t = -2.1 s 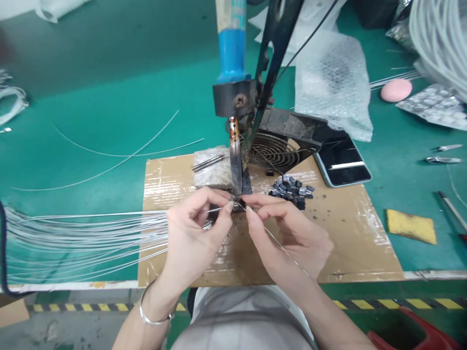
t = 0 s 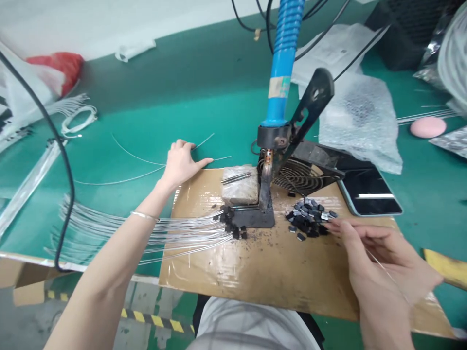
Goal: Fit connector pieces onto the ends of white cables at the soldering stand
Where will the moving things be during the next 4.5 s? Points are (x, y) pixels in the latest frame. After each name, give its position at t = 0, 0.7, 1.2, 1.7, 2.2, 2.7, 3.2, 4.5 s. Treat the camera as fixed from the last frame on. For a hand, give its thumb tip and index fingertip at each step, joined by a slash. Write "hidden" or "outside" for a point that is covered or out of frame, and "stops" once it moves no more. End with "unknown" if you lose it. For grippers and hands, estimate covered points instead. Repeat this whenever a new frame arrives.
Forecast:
thin solder wire: (383, 268) (382, 268) (339, 280) (294, 291) (309, 282) (302, 268) (306, 267) (300, 267)
pair of thin white cables: (162, 165) (151, 187) (162, 215) (166, 225) (170, 229) (172, 229) (172, 229) (173, 233)
left hand: (208, 159)/(196, 150) (197, 158)/(198, 158) (237, 254)/(230, 264) (254, 256)/(250, 267) (252, 246)/(247, 253) (255, 246)/(255, 257) (257, 249)/(254, 259) (252, 243)/(255, 251)
right hand: (336, 224)/(344, 233) (337, 225)/(345, 235) (284, 253)/(275, 268) (261, 259)/(268, 276) (274, 246)/(260, 245) (263, 249)/(258, 249) (265, 249)/(261, 253) (261, 246)/(260, 245)

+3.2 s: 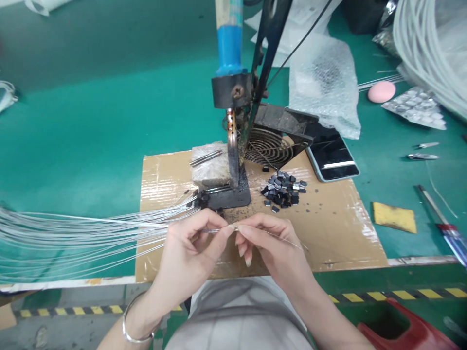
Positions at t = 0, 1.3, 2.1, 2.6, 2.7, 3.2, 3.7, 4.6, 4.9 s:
thin solder wire: (279, 238) (274, 239) (283, 237) (284, 242) (284, 243) (317, 255) (309, 251) (290, 239) (297, 256)
small black connector: hidden hidden hidden hidden (277, 208) (276, 207) (275, 208) (240, 220) (243, 216)
left hand: (233, 230)/(230, 240) (228, 225)/(230, 232) (231, 229)/(231, 236) (229, 226)/(232, 231) (230, 226)/(233, 230) (227, 221)/(227, 220) (227, 222)/(227, 223) (233, 223)/(234, 230) (232, 221)/(234, 227)
right hand: (240, 228)/(237, 233) (237, 226)/(235, 226) (242, 228)/(240, 231) (243, 222)/(238, 227) (243, 223)/(238, 226) (280, 213)/(279, 210) (280, 215)/(273, 208) (242, 217)/(239, 218) (264, 215)/(241, 209)

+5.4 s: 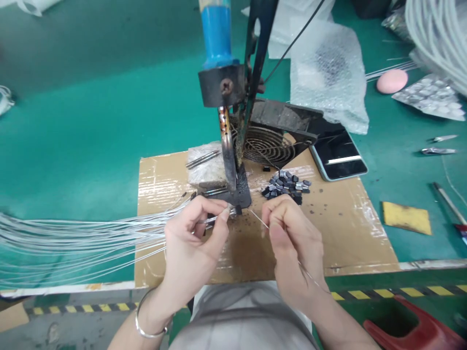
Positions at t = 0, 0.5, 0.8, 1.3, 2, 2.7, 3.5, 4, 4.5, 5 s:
thin solder wire: (285, 245) (277, 241) (279, 238) (280, 239) (277, 239) (277, 241) (275, 240) (274, 239) (274, 242) (273, 243)
pair of thin white cables: (139, 224) (139, 217) (140, 215) (139, 215) (137, 214) stops
small black connector: (237, 210) (235, 199) (235, 196) (235, 195) (235, 196) (234, 198) stops
left hand: (225, 215)/(225, 221) (226, 205)/(225, 211) (226, 203)/(226, 208) (224, 201)/(223, 207) (225, 202)/(224, 207) (225, 202)/(223, 208) stops
right hand: (274, 223)/(273, 243) (249, 219)/(254, 228) (249, 214)/(255, 225) (248, 213)/(256, 226) (248, 213)/(252, 224) (247, 216)/(250, 223) (247, 215)/(248, 222) (246, 215)/(247, 220) stops

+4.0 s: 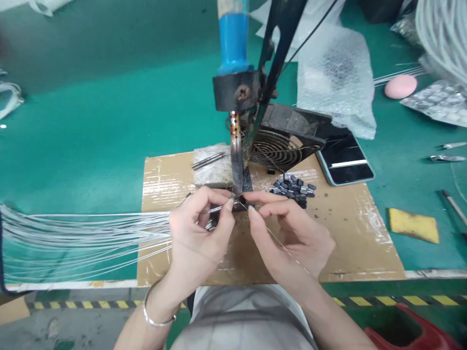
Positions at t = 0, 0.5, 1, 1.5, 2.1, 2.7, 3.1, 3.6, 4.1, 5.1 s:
thin solder wire: (279, 243) (280, 245) (279, 247) (278, 248) (276, 248) (276, 248) (275, 248) (274, 246) (274, 246) (307, 241)
pair of thin white cables: (139, 214) (138, 214) (140, 213) (140, 214) (139, 214) (138, 214) (138, 213) (137, 214) (136, 214) (130, 223)
small black connector: (241, 200) (240, 201) (240, 202) (239, 203) (240, 202) (240, 202) (239, 203) (239, 204) (239, 204) (223, 211)
left hand: (231, 205)/(230, 211) (230, 205)/(229, 212) (229, 207)/(229, 214) (229, 205)/(230, 212) (230, 206)/(231, 213) (230, 206)/(231, 213) (229, 207)/(230, 214) (230, 208)/(231, 215) (229, 208)/(230, 215) (210, 218)/(213, 225)
right hand: (251, 217)/(252, 222) (249, 216)/(251, 222) (249, 217)/(251, 223) (248, 216)/(249, 221) (248, 217)/(249, 221) (249, 216)/(248, 221) (247, 215)/(246, 218) (248, 214)/(247, 217) (247, 213)/(246, 216) (298, 210)/(272, 210)

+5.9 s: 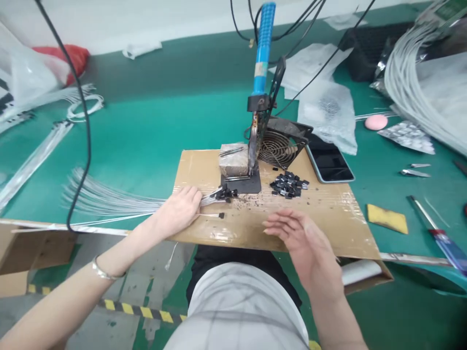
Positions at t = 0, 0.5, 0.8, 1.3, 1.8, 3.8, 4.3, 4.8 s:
bundle of white cables with black connectors: (150, 205) (152, 233) (148, 254) (204, 277) outside (2, 178) outside outside
left hand: (195, 206)/(198, 208) (195, 232)/(198, 240) (194, 242)/(193, 258) (210, 255)/(222, 257) (27, 339)/outside (8, 209)/(20, 202) outside/(9, 196) outside
right hand: (305, 224)/(283, 215) (235, 320)/(255, 233) (274, 292)/(259, 207) (232, 305)/(211, 340) outside (49, 164)/(62, 166) (33, 157)/(39, 164) outside

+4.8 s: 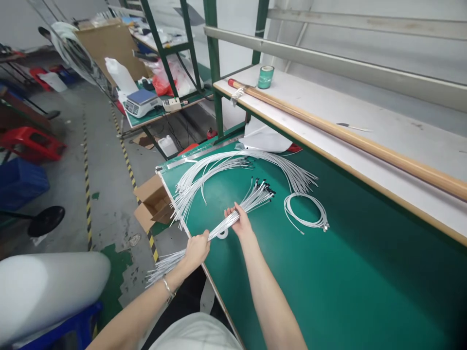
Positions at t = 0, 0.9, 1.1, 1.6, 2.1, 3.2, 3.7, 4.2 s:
bundle of white cables with black connectors: (217, 230) (219, 213) (220, 212) (221, 209) (211, 202) (194, 123) (221, 127) (244, 157)
small curved bundle of white cables: (204, 175) (204, 175) (205, 174) (212, 180) (210, 197) hidden hidden hidden
right hand: (233, 203)/(228, 207) (229, 192)/(225, 196) (231, 193)/(226, 197) (233, 194)/(228, 198) (220, 191)/(216, 194) (222, 164)/(223, 175) (243, 183)/(240, 191) (238, 207)/(240, 214)

